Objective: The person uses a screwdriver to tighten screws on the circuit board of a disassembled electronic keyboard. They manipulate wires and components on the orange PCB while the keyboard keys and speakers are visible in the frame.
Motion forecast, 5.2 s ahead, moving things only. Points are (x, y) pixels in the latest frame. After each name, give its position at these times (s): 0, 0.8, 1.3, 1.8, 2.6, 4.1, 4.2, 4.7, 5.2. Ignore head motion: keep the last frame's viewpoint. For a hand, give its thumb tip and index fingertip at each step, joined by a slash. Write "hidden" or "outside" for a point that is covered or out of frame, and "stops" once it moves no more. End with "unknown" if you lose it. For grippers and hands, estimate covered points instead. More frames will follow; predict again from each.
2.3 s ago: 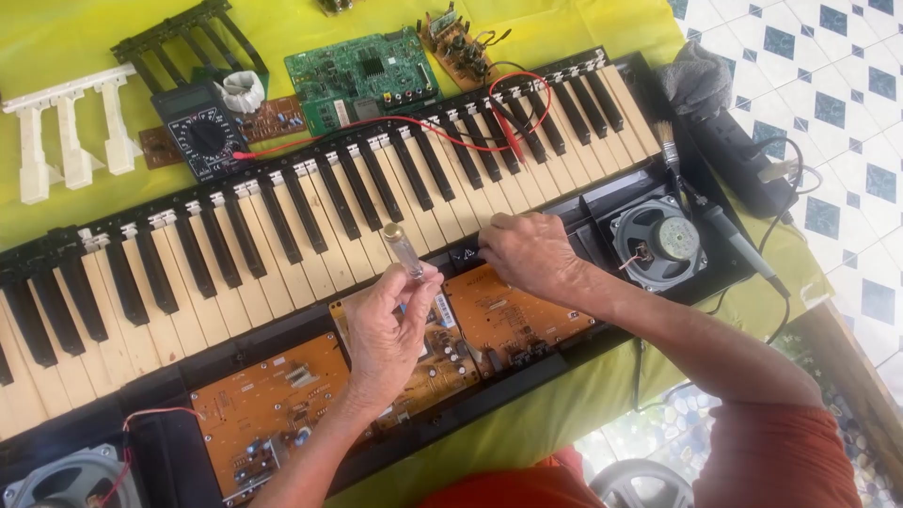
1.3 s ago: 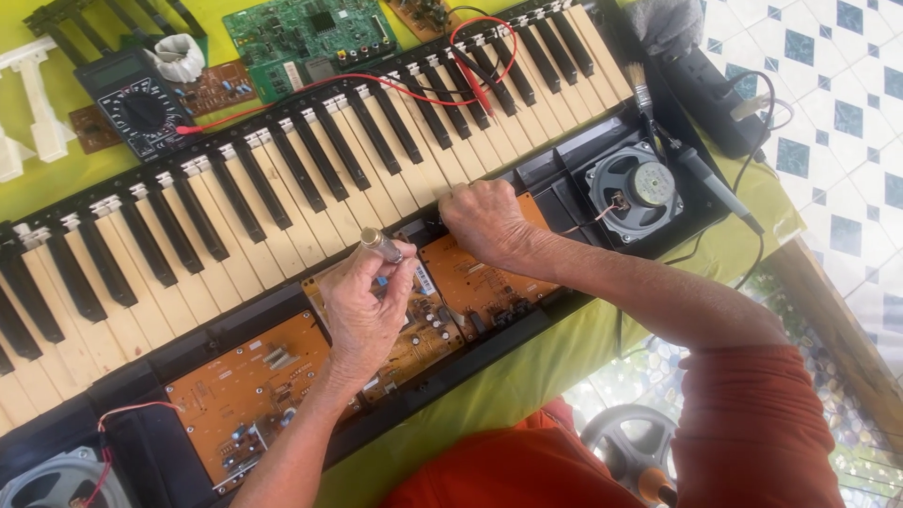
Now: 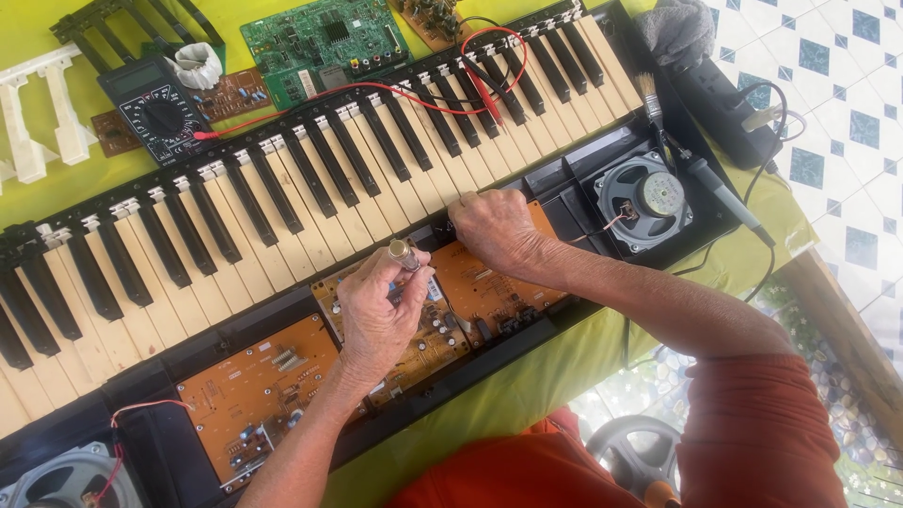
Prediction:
left hand: (426, 265)/(427, 257) (427, 268)/(426, 260) (427, 267)/(425, 263) (429, 267)/(425, 262) (432, 269)/(430, 264) (449, 266)/(460, 265) (456, 268)/(468, 268) (425, 267)/(444, 265) (413, 268)/(430, 252)
right hand: (466, 222)/(470, 221) (476, 220)/(480, 218) (469, 220)/(472, 219) (472, 220)/(472, 220) (471, 221)/(469, 223) (459, 264)/(455, 261) (465, 269)/(458, 266) (490, 289)/(491, 287) (475, 286)/(484, 289)

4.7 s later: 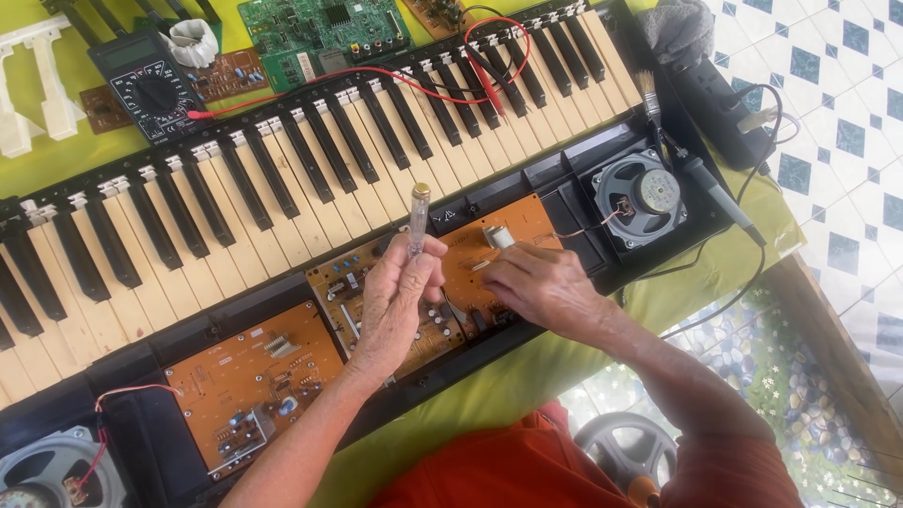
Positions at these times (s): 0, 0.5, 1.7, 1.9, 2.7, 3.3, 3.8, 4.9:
clear-handled screwdriver with brass cap: (416, 237) (406, 236) stops
left hand: (426, 256)/(445, 254) (414, 257)/(430, 241) (419, 258)/(433, 244) (418, 258)/(432, 244) stops
right hand: (489, 281)/(489, 279) (473, 277)/(482, 281) (474, 280)/(482, 284) (474, 273)/(483, 282) (479, 277)/(490, 285) (475, 283)/(488, 292) (477, 204)/(476, 207) (456, 218)/(465, 213)

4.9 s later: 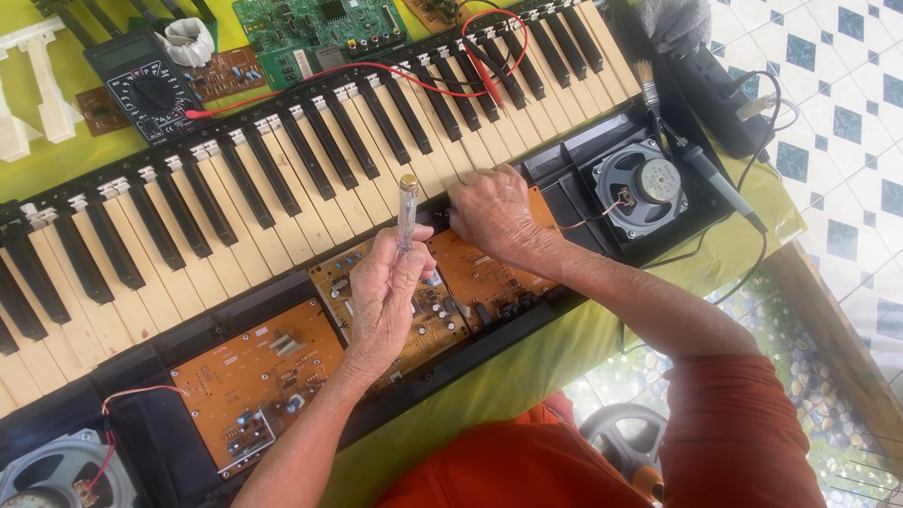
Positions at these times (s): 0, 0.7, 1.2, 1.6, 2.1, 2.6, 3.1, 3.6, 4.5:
clear-handled screwdriver with brass cap: (405, 230) (416, 230) (445, 232) (466, 227) (496, 221) (451, 222) (450, 230) stops
left hand: (416, 250)/(429, 233) (441, 245)/(454, 246) (470, 250)/(476, 250) (497, 241)/(505, 244) (521, 244)/(523, 241) (451, 242)/(471, 242) (450, 248)/(470, 249) stops
right hand: (457, 212)/(465, 207) (459, 256)/(464, 260) (490, 245)/(493, 239) (511, 243)/(505, 237) (537, 239)/(539, 241) (546, 237)/(548, 238) (538, 243)/(548, 250) (538, 241)/(552, 254) (535, 240)/(541, 239)

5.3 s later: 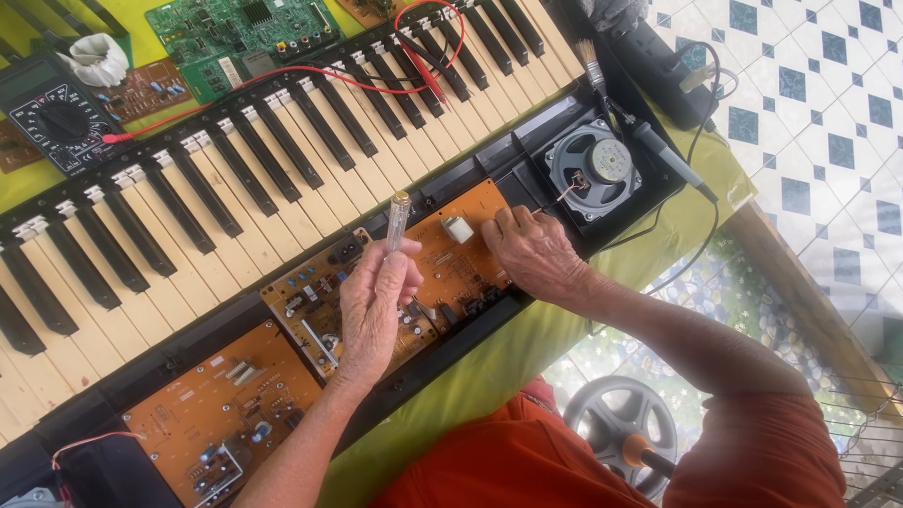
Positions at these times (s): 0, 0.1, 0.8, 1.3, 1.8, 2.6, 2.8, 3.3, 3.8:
clear-handled screwdriver with brass cap: (394, 237) (394, 237) (393, 236) (395, 236) (398, 237) (488, 261) (485, 256) (473, 270) (469, 265)
left hand: (395, 256)/(417, 252) (396, 256)/(418, 252) (395, 256)/(416, 252) (397, 257)/(417, 251) (399, 260)/(419, 252) (476, 278)/(484, 266) (438, 273)/(438, 262) (425, 295)/(429, 273) (426, 290)/(429, 275)
right hand: (493, 237)/(507, 243) (492, 236)/(506, 246) (497, 233)/(506, 231) (493, 234)/(507, 241) (496, 229)/(507, 234) (489, 272)/(477, 252) (479, 262)/(476, 248) (462, 279)/(458, 263) (454, 276)/(459, 246)

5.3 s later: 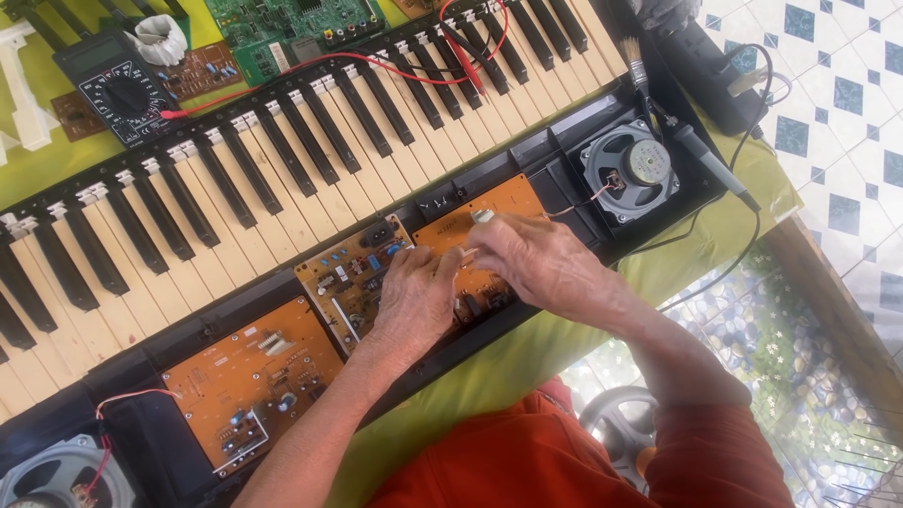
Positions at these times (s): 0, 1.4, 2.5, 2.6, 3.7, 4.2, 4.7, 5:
clear-handled screwdriver with brass cap: (476, 254) (472, 243) (525, 238) (597, 215) (572, 228) (557, 225) (552, 221) (537, 218)
right hand: (475, 260)/(473, 243) (457, 252)/(459, 231) (513, 241)/(526, 224) (602, 218)/(625, 204) (562, 227)/(579, 213) (554, 228)/(566, 219) (543, 221)/(560, 211) (528, 227)/(536, 212)

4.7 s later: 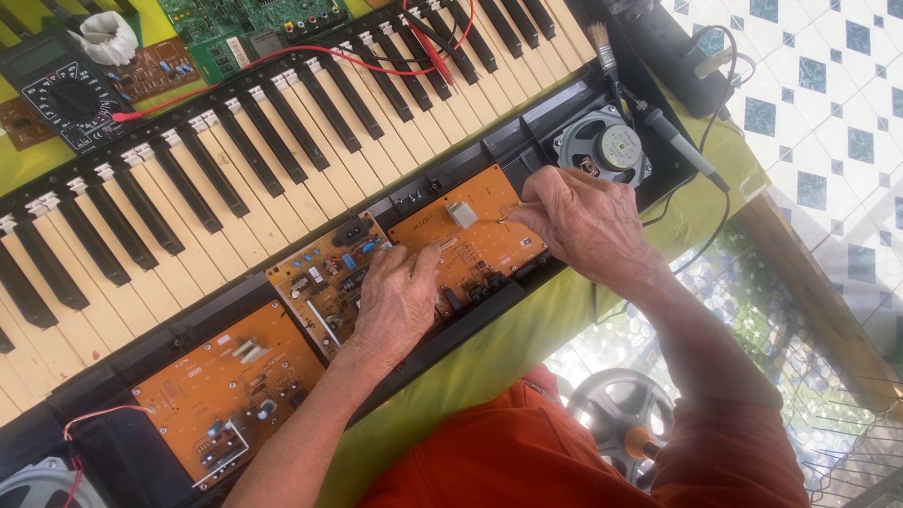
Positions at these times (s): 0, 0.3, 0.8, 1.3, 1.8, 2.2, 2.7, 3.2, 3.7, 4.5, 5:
clear-handled screwdriver with brass cap: (526, 212) (511, 209) (517, 193) (515, 197) (530, 191) (537, 199) (539, 194) (557, 203) (564, 212) (546, 207) (579, 192)
left hand: (432, 269)/(434, 252) (431, 270)/(435, 251) (431, 272)/(436, 253) (432, 270)/(436, 253) (430, 277)/(438, 258) (436, 280)/(445, 261) (437, 279)/(444, 262) (438, 287)/(448, 265) (511, 315)/(496, 270) (474, 318)/(498, 271) (473, 318)/(497, 273)
right hand: (517, 212)/(534, 201) (503, 219)/(510, 203) (504, 198)/(512, 173) (495, 207)/(490, 191) (525, 193)/(524, 173) (519, 198)/(527, 187) (511, 198)/(528, 186) (549, 197)/(569, 191) (556, 202)/(571, 197) (538, 203)/(536, 193) (569, 194)/(571, 176)

